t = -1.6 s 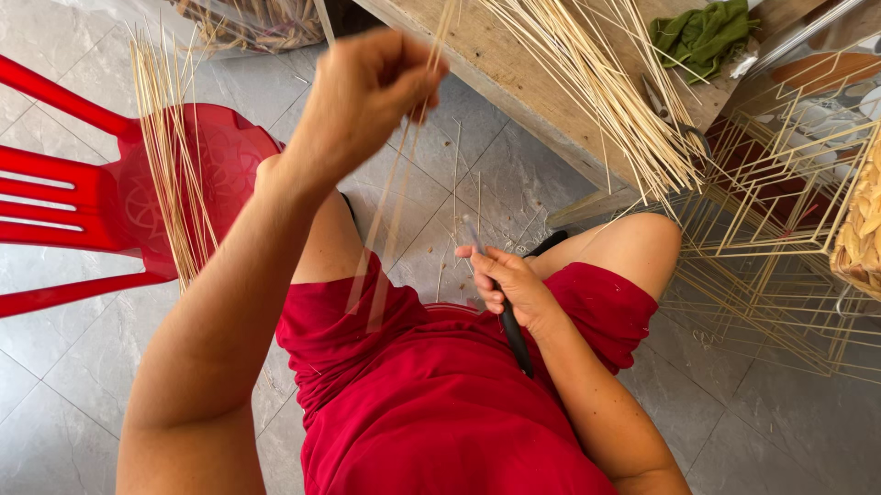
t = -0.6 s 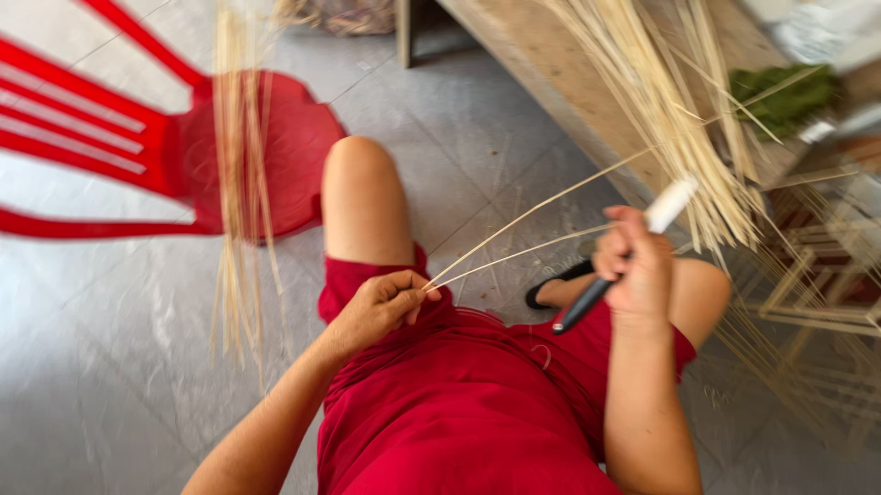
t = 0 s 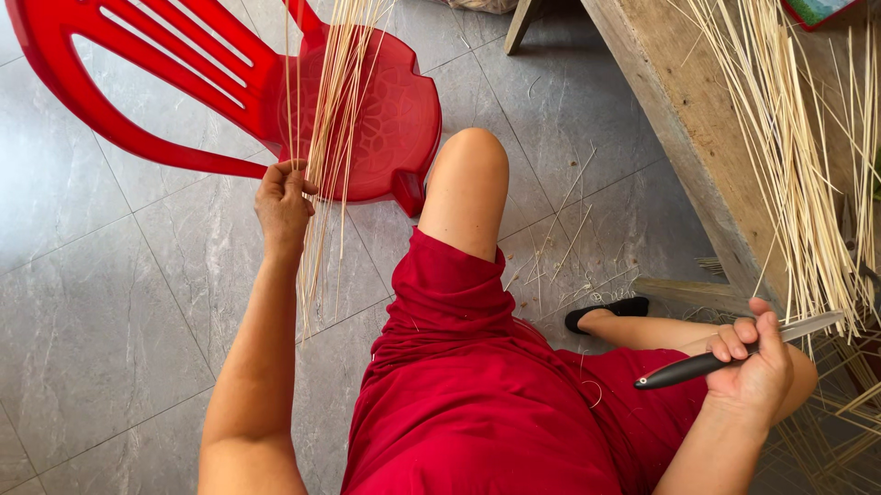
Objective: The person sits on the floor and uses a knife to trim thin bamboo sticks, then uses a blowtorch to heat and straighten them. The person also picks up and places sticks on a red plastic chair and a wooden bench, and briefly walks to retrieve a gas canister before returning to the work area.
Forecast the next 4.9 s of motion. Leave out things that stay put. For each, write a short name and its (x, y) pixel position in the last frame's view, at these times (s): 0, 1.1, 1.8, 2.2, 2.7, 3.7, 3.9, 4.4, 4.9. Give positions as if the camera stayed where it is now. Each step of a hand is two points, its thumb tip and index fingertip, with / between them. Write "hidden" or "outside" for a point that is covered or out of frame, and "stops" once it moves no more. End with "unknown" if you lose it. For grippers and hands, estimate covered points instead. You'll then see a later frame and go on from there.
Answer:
black-handled knife: (741, 351) (745, 437) (761, 273) (787, 176) (772, 120) (806, 97) stops
left hand: (297, 170)/(305, 165) (442, 275)/(435, 233) (535, 167)/(555, 149) (542, 188)/(555, 174) (550, 150)/(559, 118) (532, 182)/(519, 176) (571, 189)/(556, 178) (763, 157)/(710, 111) (418, 200)/(430, 163)
right hand: (776, 314)/(758, 306) (718, 419)/(769, 405) (739, 266)/(746, 270) (763, 205)/(808, 182) (750, 151)/(785, 121) (801, 88)/(801, 76) (817, 120)/(791, 111) (776, 70)/(738, 72) (657, 108)/(637, 103)

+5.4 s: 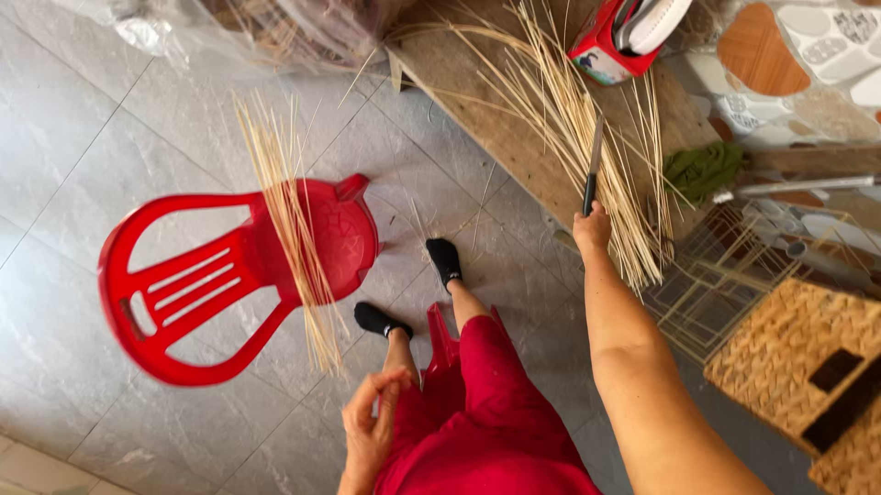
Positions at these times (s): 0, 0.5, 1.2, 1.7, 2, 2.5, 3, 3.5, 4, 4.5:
black-handled knife: (593, 168) (597, 161) (478, 293) outside outside outside outside outside outside outside
left hand: (391, 383)/(397, 371) (406, 363)/(408, 351) (360, 447)/(354, 428) outside outside outside outside outside outside unknown
right hand: (575, 204)/(597, 190) (576, 199)/(593, 198) (471, 309)/(473, 302) outside outside outside outside outside outside outside

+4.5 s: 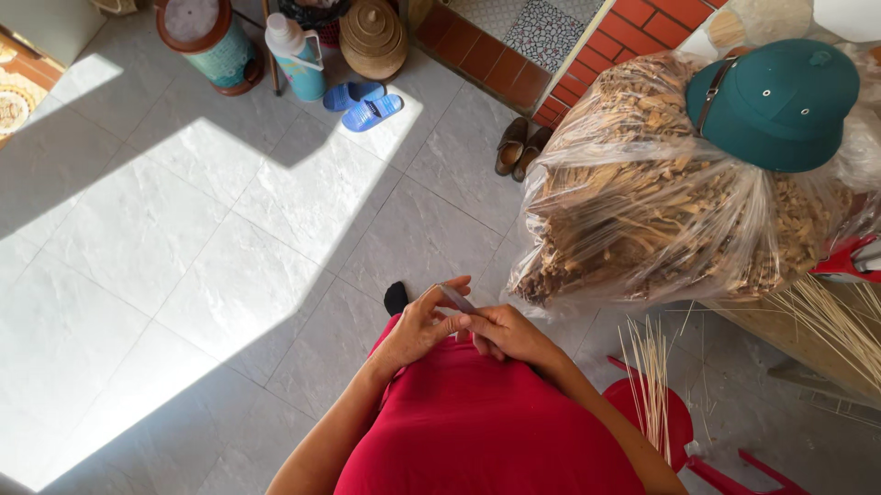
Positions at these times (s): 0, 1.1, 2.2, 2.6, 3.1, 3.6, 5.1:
black-handled knife: (464, 305) outside outside outside outside outside outside
left hand: (464, 321)/(464, 282) outside outside outside outside outside outside
right hand: (466, 316)/(465, 337) outside outside outside outside outside outside

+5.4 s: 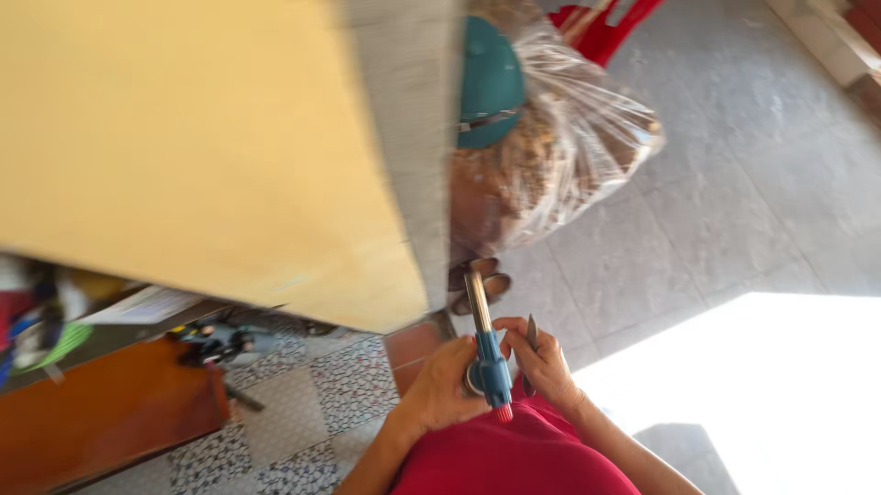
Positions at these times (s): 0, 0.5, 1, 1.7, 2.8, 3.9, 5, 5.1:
black-handled knife: (533, 344) (799, 270) outside outside outside outside outside outside
blue blowtorch with gas canister: (490, 368) (678, 244) (798, 129) outside outside outside outside outside
left hand: (498, 393)/(491, 352) (724, 264)/(711, 237) (866, 129)/(832, 112) outside outside outside outside outside
right hand: (513, 334)/(495, 328) (766, 260)/(755, 243) (849, 128)/outside outside outside outside outside outside

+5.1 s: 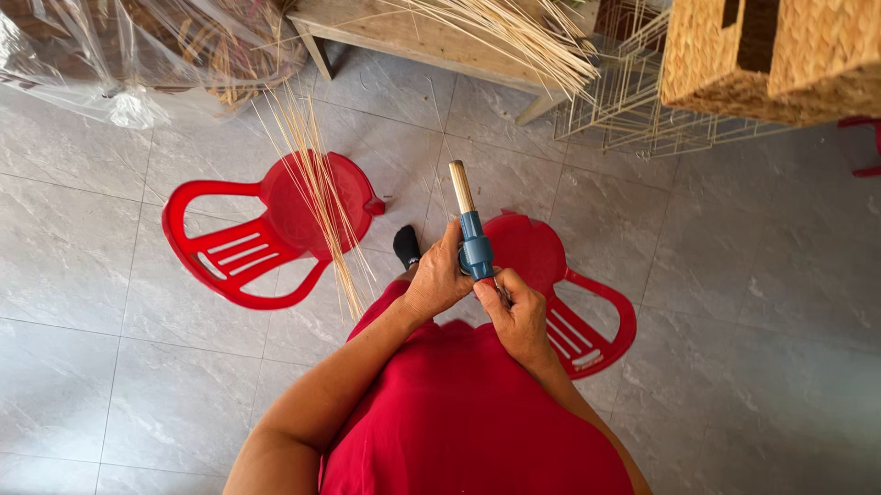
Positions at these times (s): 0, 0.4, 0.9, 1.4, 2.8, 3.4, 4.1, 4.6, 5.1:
black-handled knife: (501, 293) (478, 194) (452, 129) (461, 134) (511, 200) (513, 193) (516, 193) (517, 192) (490, 52)
blue blowtorch with gas canister: (475, 252) (447, 159) (420, 114) (433, 124) (480, 191) (480, 183) (482, 183) (482, 183) (471, 186)
left hand: (494, 271)/(466, 227) (468, 167)/(433, 121) (438, 118)/(404, 84) (450, 121)/(417, 100) (496, 191)/(465, 176) (495, 181)/(465, 169) (499, 180)/(471, 166) (501, 180)/(468, 166) (493, 184)/(467, 168)
right hand: (480, 286)/(493, 299) (455, 190)/(475, 202) (433, 134)/(454, 138) (445, 138)/(450, 139) (495, 209)/(501, 203) (498, 197)/(498, 202) (500, 197)/(500, 203) (501, 195)/(501, 202) (485, 60)/(493, 58)

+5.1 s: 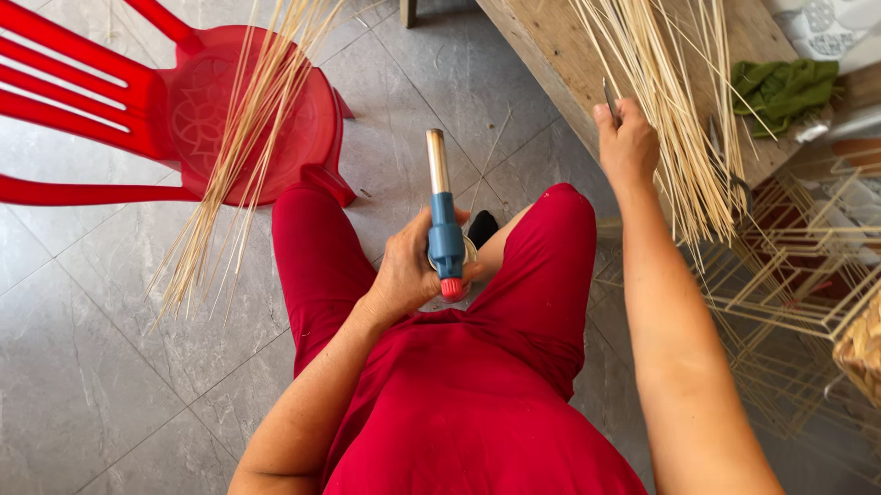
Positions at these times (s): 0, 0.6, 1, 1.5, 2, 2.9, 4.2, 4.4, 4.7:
black-handled knife: (611, 104) (629, 119) stops
blue blowtorch with gas canister: (446, 243) (444, 222) (466, 245) (498, 241) (489, 227) (479, 224) (514, 262) (515, 254) (499, 230)
left hand: (483, 269)/(462, 211) (481, 256)/(432, 151) (484, 306)/(438, 164) (482, 305)/(472, 231) (485, 286)/(461, 214) (483, 277)/(452, 211) (488, 311)/(488, 235) (494, 303)/(478, 230) (485, 286)/(459, 218)
right hand: (600, 104)/(609, 112) (517, 208)/(504, 157) (459, 289)/(465, 199) (460, 284)/(476, 212) (482, 277)/(514, 203) (489, 284)/(515, 245) (477, 282)/(495, 227) (495, 285)/(511, 199) (513, 280)/(538, 210)

